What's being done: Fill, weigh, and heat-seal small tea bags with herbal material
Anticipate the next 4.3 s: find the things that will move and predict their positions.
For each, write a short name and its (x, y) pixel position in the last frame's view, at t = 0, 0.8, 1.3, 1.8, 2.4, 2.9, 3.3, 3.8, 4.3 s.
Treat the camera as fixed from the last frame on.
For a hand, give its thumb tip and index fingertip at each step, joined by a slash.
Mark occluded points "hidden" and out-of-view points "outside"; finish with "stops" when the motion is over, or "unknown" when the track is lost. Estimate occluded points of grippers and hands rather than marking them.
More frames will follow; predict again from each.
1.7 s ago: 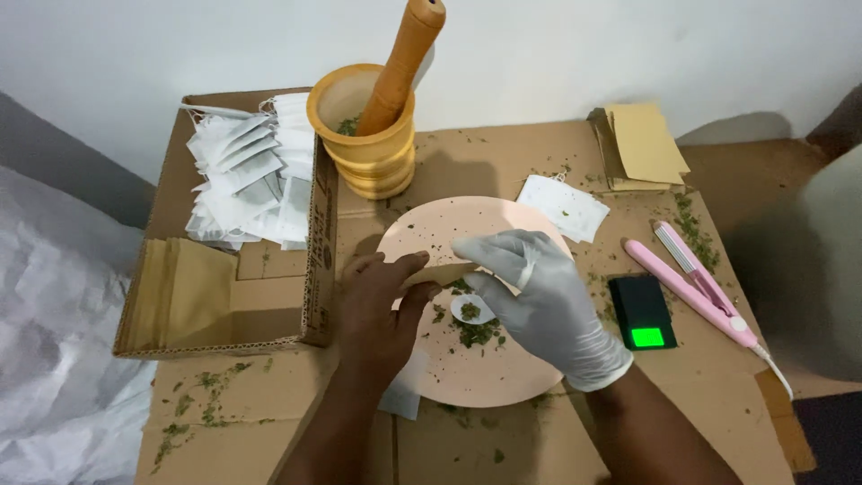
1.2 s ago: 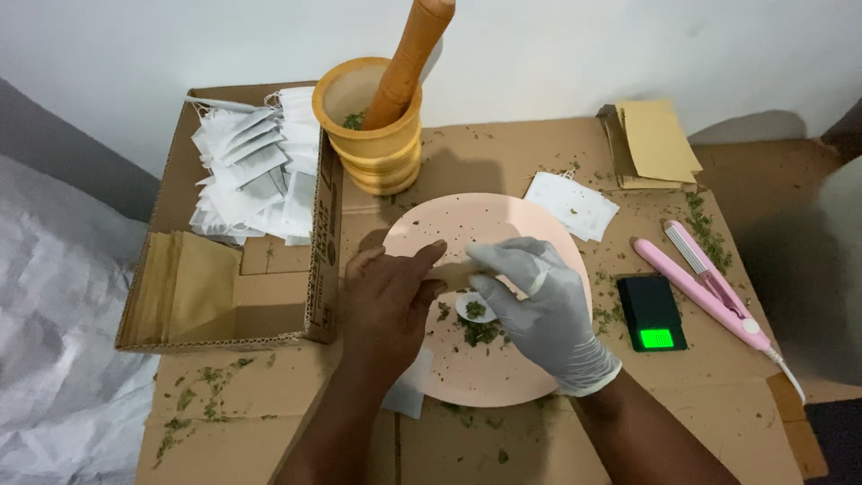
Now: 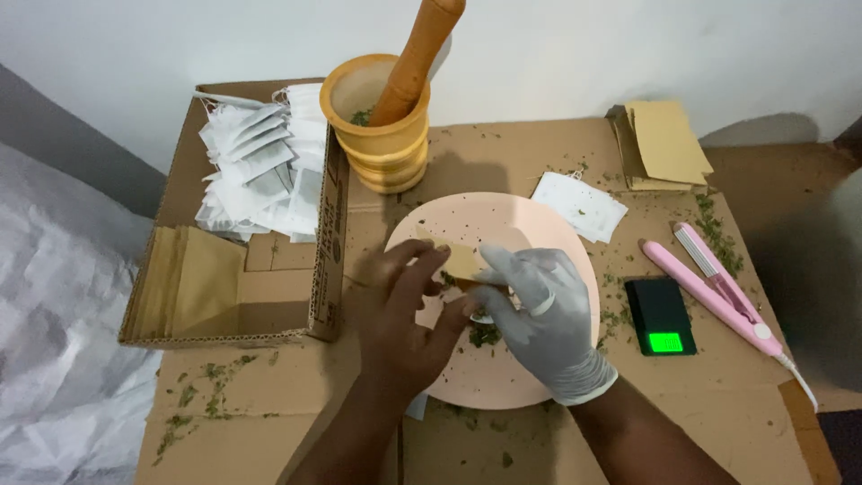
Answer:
brown kraft paper pouch: (455, 261) (432, 241) (428, 241) (429, 238) (425, 239) (418, 230) (422, 234) (425, 243) (430, 252)
left hand: (468, 293)/(447, 255) (428, 282)/(440, 267) (428, 277)/(433, 265) (429, 275)/(423, 264) (441, 286)/(434, 269) (448, 285)/(437, 272) (416, 280)/(423, 253) (411, 274)/(419, 257) (381, 270)/(400, 242)
right hand: (475, 278)/(488, 242) (464, 291)/(469, 263) (463, 303)/(453, 283) (456, 295)/(439, 279) (468, 287)/(456, 272) (467, 287)/(460, 272) (469, 287)/(457, 273) (460, 297)/(460, 289) (466, 303)/(460, 296)

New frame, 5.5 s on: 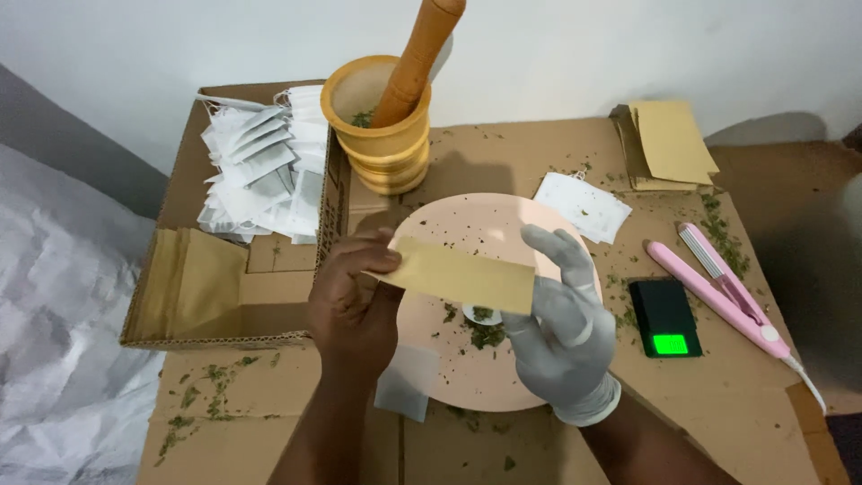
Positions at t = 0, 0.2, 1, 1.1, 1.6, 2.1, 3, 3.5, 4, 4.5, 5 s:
brown kraft paper pouch: (454, 275) (467, 276) (455, 276) (455, 278) (454, 282) (435, 288) (427, 289) (459, 311) (458, 327) (396, 360) (333, 427)
left hand: (401, 265)/(394, 263) (411, 272)/(402, 267) (377, 273)/(394, 263) (379, 276)/(395, 262) (388, 269)/(408, 262) (375, 297)/(383, 208) (376, 273)/(382, 212) (426, 338)/(472, 260) (432, 361)/(472, 281) (401, 390)/(403, 309) (342, 463)/(342, 372)
right hand: (510, 298)/(511, 297) (515, 288)/(520, 283) (494, 315)/(545, 329) (485, 321)/(472, 305) (470, 331)/(492, 343) (451, 343)/(457, 304) (451, 340)/(454, 288) (518, 319)/(527, 345) (507, 311)/(513, 354) (505, 343)/(489, 313) (396, 368)/(393, 319)

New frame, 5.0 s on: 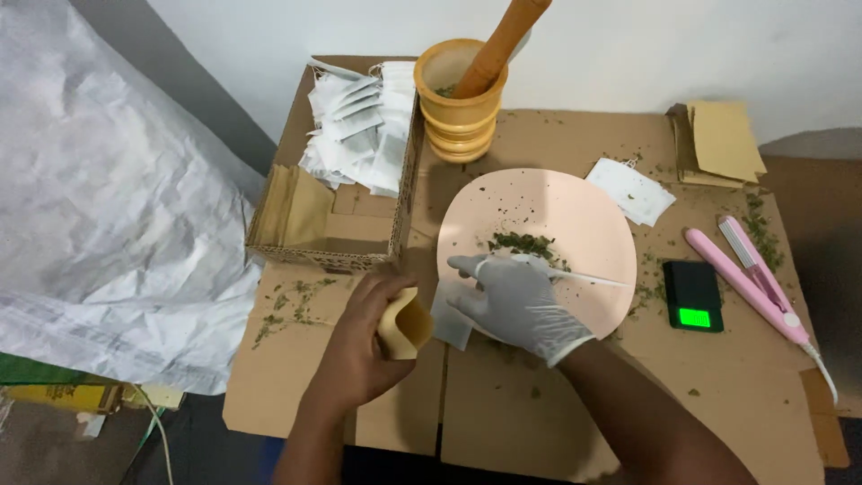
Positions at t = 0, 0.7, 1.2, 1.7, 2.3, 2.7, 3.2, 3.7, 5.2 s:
brown kraft paper pouch: (404, 325) (431, 317) (463, 303) (469, 301) (474, 304) (476, 302) (477, 302) (478, 303) (496, 328)
white filled tea bag: (453, 317) (495, 284) (514, 283) (518, 285) (516, 286) (515, 288) (512, 288) (506, 295) hidden
left hand: (407, 354)/(416, 284) (433, 336)/(426, 283) (478, 334)/(458, 263) (481, 323)/(464, 260) (485, 329)/(465, 259) (486, 325)/(468, 258) (486, 327)/(469, 257) (486, 328)/(470, 258) (504, 364)/(516, 282)
right hand: (452, 297)/(452, 261) (514, 267)/(518, 263) (534, 264)/(532, 261) (535, 265)/(531, 263) (532, 261)/(527, 263) (530, 266)/(527, 263) (530, 270)/(527, 262) (521, 291)/(523, 261) (513, 315)/(505, 253)

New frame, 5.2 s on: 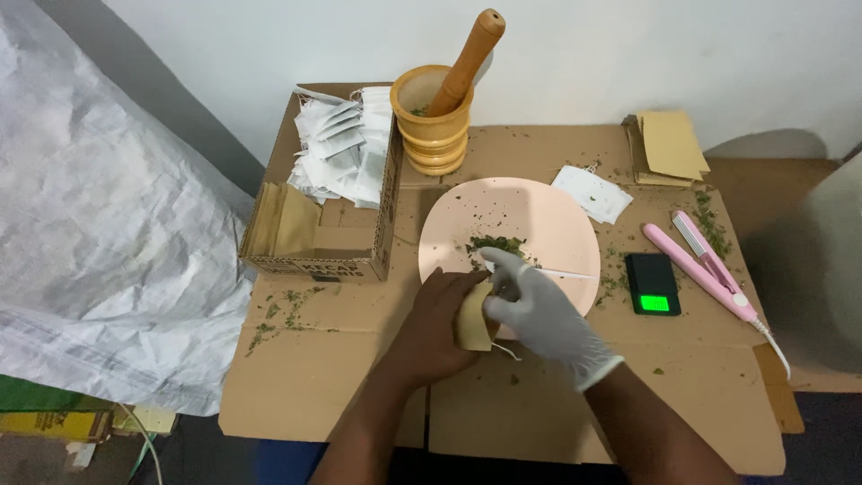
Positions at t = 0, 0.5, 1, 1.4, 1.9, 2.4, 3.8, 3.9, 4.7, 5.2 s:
brown kraft paper pouch: (473, 318) (458, 308) (464, 321) (468, 328) (464, 325) (465, 337) (471, 311) (467, 315) (472, 315) (489, 253)
left hand: (481, 351)/(489, 276) (471, 341)/(466, 266) (477, 357)/(482, 282) (482, 361)/(490, 286) (480, 360)/(487, 287) (468, 366)/(493, 293) (447, 330)/(474, 291) (453, 324)/(472, 292) (462, 305)/(483, 277) (479, 246)/(479, 247)
right hand: (487, 305)/(477, 250) (479, 347)/(479, 304) (477, 307)/(475, 268) (481, 311)/(470, 251) (476, 344)/(471, 328) (481, 353)/(499, 347) (489, 311)/(479, 278) (490, 306)/(489, 300) (500, 281)/(491, 288) (662, 237)/(677, 210)

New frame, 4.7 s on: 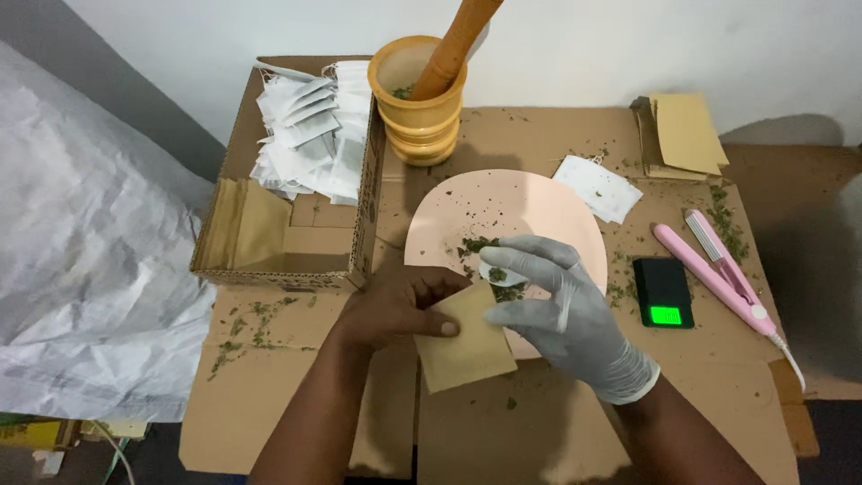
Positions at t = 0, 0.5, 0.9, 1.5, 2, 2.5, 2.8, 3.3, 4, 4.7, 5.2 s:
brown kraft paper pouch: (465, 339) (483, 265) (505, 246) (527, 274) (539, 283) (538, 287) (539, 288) (537, 288) (540, 290) (533, 275) (528, 267)
pink heat-sealing iron: (715, 272) (715, 272) (704, 260) (713, 266) (588, 277) (585, 276) (586, 276) (586, 274) (586, 275) (584, 266) (582, 256)
left hand: (453, 330)/(477, 293) (471, 258)/(472, 257) (492, 240)/(492, 233) (513, 266)/(510, 249) (527, 273)/(530, 258) (530, 275)/(535, 253) (530, 278)/(536, 259) (529, 277)/(536, 254) (530, 278)/(535, 266) (452, 249)/(460, 224) unknown
right hand: (499, 309)/(488, 319) (678, 245)/(696, 214) (704, 291)/(724, 249) (689, 288)/(696, 204) (585, 301)/(593, 258) (585, 294)/(591, 257) (587, 292)/(588, 259) (586, 290)/(588, 258) (589, 286)/(584, 264) (590, 280)/(591, 255) (588, 279)/(594, 247)

